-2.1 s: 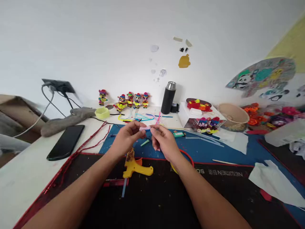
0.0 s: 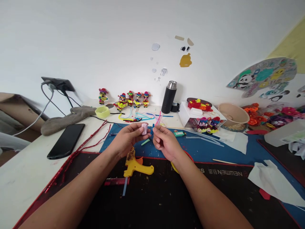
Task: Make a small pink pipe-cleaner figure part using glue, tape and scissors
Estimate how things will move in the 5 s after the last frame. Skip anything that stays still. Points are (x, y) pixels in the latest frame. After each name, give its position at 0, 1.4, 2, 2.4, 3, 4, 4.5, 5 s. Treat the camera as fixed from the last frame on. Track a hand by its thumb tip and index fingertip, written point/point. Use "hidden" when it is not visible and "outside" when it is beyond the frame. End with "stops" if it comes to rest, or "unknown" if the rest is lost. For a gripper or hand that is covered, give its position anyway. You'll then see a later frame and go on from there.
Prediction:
small pale pink tape bundle: (144, 128) (139, 134) (141, 134) (139, 134) stops
left hand: (148, 129)/(147, 125) (152, 134)/(146, 140) (149, 136)/(148, 135) (149, 133)/(146, 137) (150, 134)/(148, 137) (151, 132)/(147, 138) (149, 132)/(146, 138) (148, 131)/(145, 139)
right hand: (152, 128)/(155, 132) (151, 128)/(152, 133) (151, 127)/(155, 135) (148, 129)/(151, 135) (150, 128)/(154, 137) (150, 127)/(151, 138) stops

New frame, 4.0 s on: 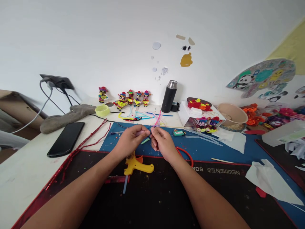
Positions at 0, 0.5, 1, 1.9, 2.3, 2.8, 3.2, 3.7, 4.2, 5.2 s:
left hand: (151, 131)/(147, 137) (149, 131)/(146, 137) (149, 130)/(145, 138) (149, 130)/(144, 138) (149, 131)/(144, 138) (149, 128)/(144, 136) (148, 131)/(147, 129) (151, 131)/(145, 136) (149, 133)/(148, 135) (149, 134)/(149, 135)

